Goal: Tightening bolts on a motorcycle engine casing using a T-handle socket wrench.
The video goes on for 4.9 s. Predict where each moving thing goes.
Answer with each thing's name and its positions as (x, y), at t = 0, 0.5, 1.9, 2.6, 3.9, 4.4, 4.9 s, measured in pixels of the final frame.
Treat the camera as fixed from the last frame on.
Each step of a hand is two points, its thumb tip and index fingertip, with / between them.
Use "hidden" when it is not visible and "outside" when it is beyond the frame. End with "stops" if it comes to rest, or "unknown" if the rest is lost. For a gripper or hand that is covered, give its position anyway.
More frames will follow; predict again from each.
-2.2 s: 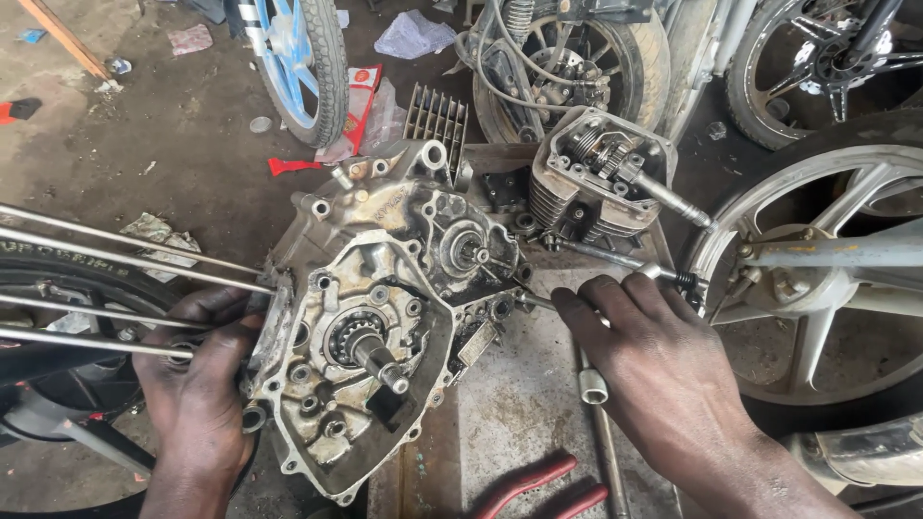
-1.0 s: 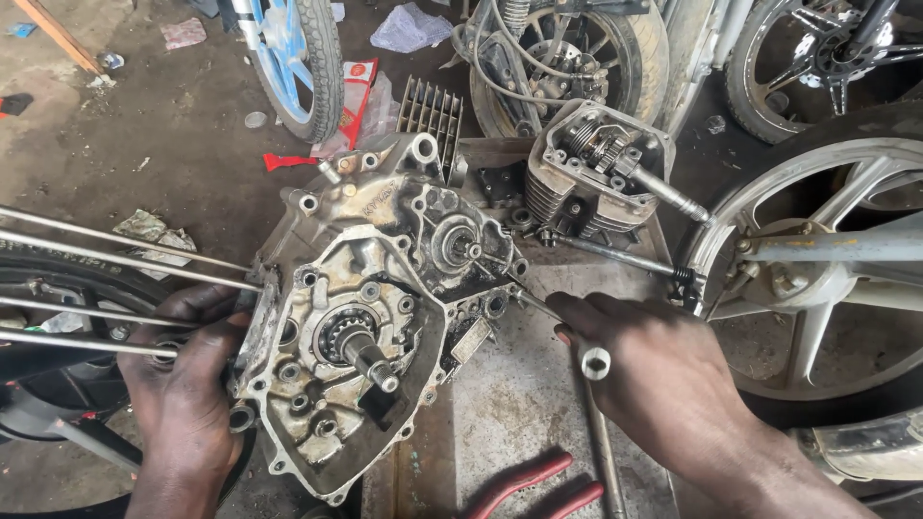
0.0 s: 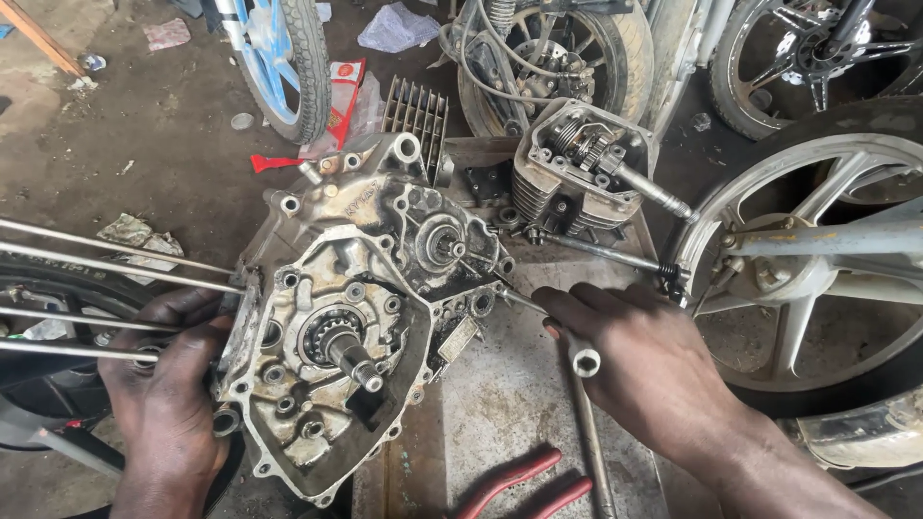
right hand: (573, 334)/(541, 310) (561, 327)/(568, 324) (548, 325)/(542, 378) (556, 330)/(548, 311) (586, 352)/(550, 308) (564, 329)/(543, 313) (547, 325)/(548, 317)

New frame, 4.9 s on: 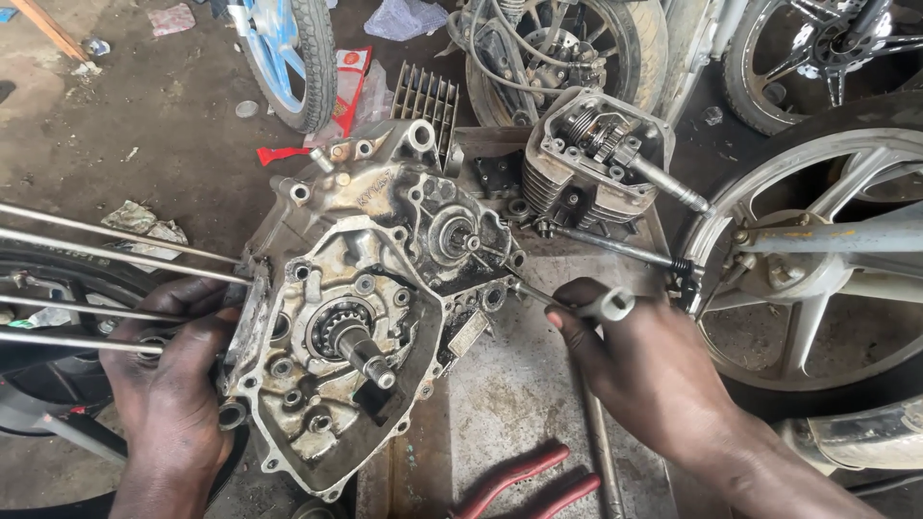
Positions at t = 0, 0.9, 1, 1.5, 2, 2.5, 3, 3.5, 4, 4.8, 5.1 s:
metal motorcycle engine crankcase with long studs: (361, 300) (356, 299) (355, 299) (353, 301) (354, 299) (353, 297) (342, 298) (331, 302) (335, 305) (366, 304) (366, 306)
three-way steel socket wrench: (578, 314) (575, 324) (573, 324) (575, 305) (573, 321) (571, 312) (565, 327) (565, 322) (557, 315) (574, 315) (579, 311)
left hand: (236, 311)/(225, 279) (230, 311)/(217, 287) (230, 309)/(213, 293) (228, 312)/(212, 288) (229, 309)/(219, 285) (228, 308)/(218, 284) (221, 308)/(214, 283) (212, 316)/(208, 290) (222, 315)/(206, 271) (238, 323)/(233, 283) (240, 323)/(240, 289)
right hand: (558, 319)/(559, 311) (561, 327)/(551, 308) (573, 330)/(554, 314) (572, 294)/(564, 322) (573, 323)/(562, 316) (612, 339)/(562, 302) (543, 341)/(533, 364) (589, 367)/(586, 378) (609, 342)/(554, 301) (575, 326)/(556, 295) (623, 364)/(556, 296)

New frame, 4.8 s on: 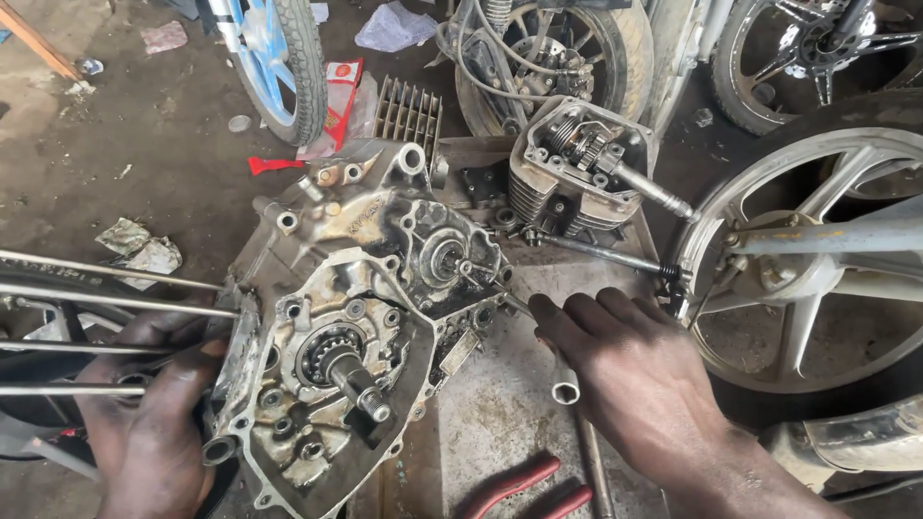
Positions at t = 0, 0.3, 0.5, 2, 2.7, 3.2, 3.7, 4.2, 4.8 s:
left hand: (217, 348)/(212, 307) (219, 348)/(219, 313) (223, 342)/(223, 312) (221, 351)/(190, 312) (213, 334)/(189, 309) (211, 331)/(203, 313) (202, 325)/(178, 321) (206, 327)/(192, 318) (205, 325)/(190, 322)
right hand: (561, 340)/(540, 309) (612, 377)/(541, 309) (577, 348)/(540, 314) (546, 336)/(569, 383) (565, 310)/(530, 342) (594, 365)/(537, 310) (546, 347)/(554, 367) (544, 322)/(533, 379) (560, 334)/(535, 309)

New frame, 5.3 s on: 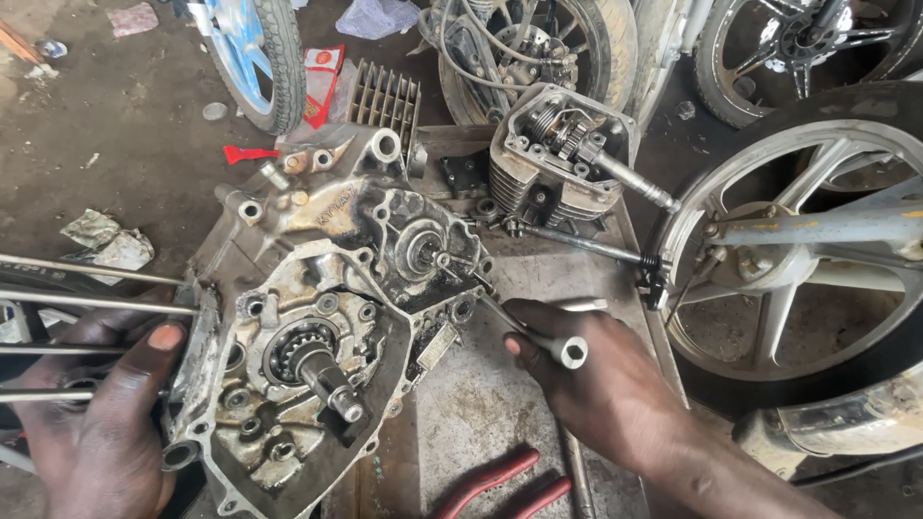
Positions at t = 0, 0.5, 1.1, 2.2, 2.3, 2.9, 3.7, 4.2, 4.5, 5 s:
three-way steel socket wrench: (537, 336) (536, 328) (538, 318) (541, 324) (540, 322) (530, 317) (533, 317) (540, 313) (541, 312) (540, 325)
left hand: (171, 330)/(144, 319) (170, 326)/(147, 309) (169, 328)/(149, 310) (169, 327)/(141, 315) (170, 328)/(148, 313) (172, 329)/(145, 315) (187, 335)/(171, 320) (186, 345)/(164, 308) (190, 341)/(173, 315) (192, 336)/(175, 307)
right hand: (507, 342)/(504, 301) (527, 336)/(527, 310) (538, 319)/(525, 295) (553, 341)/(523, 314) (551, 343)/(523, 310) (529, 313)/(498, 338) (512, 317)/(511, 339) (510, 297)/(519, 346) (506, 286)/(500, 315) (524, 313)/(518, 329)

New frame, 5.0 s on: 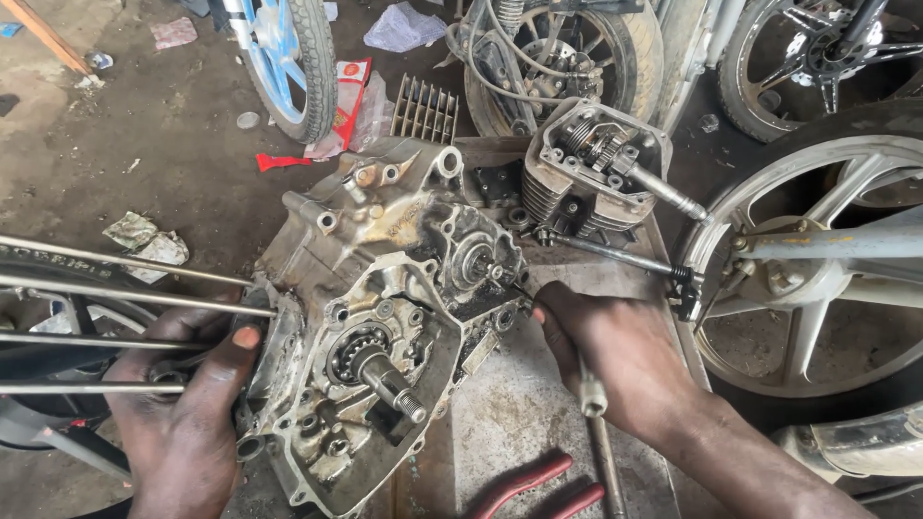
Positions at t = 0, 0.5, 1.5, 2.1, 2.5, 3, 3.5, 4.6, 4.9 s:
metal motorcycle engine crankcase with long studs: (379, 317) (383, 326) (390, 325) (389, 324) (383, 320) (397, 330) (383, 323) (360, 310) (359, 313)
left hand: (250, 330)/(233, 302) (267, 344)/(237, 293) (245, 339)/(204, 339) (238, 342)/(194, 364) (245, 343)/(196, 297) (271, 428)/(237, 322) (180, 427)/(238, 308) (230, 337)/(207, 263) (238, 338)/(204, 272)
right hand: (558, 319)/(552, 335) (601, 336)/(541, 313) (529, 316)/(560, 352) (531, 318)/(574, 356) (555, 335)/(532, 333) (556, 339)/(537, 347) (552, 327)/(533, 334) (545, 307)/(524, 358) (534, 312)/(556, 378)

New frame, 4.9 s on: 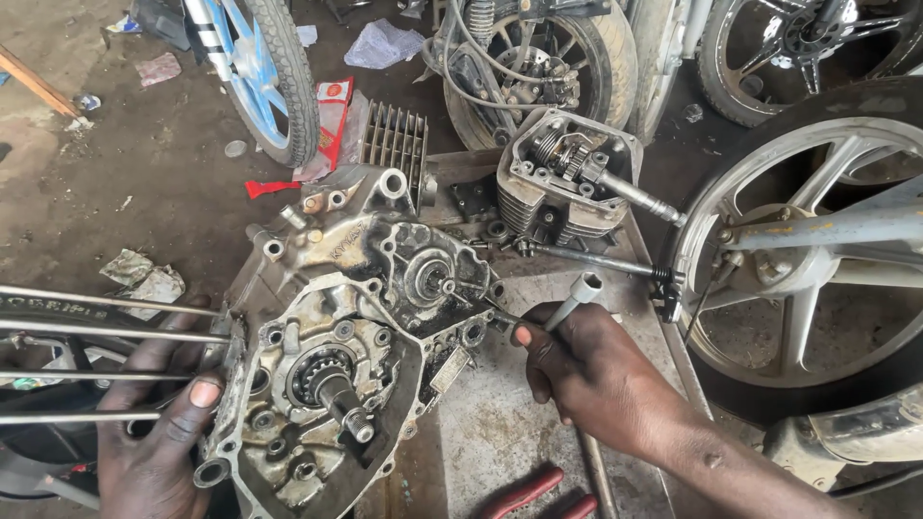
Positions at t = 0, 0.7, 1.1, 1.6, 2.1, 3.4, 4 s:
three-way steel socket wrench: (542, 332) (540, 321) (522, 337) (548, 317) (542, 327) (541, 321) (551, 321)
left hand: (216, 382)/(181, 317) (213, 377)/(183, 316) (213, 373)/(187, 317) (210, 379)/(189, 314) (209, 392)/(190, 316) (208, 389)/(204, 316) (207, 388)/(205, 317)
right hand: (512, 330)/(539, 394) (513, 325)/(537, 365) (539, 361)/(494, 318) (527, 308)/(516, 343) (519, 312)/(494, 349) (502, 301)/(525, 349) (512, 305)/(510, 343)

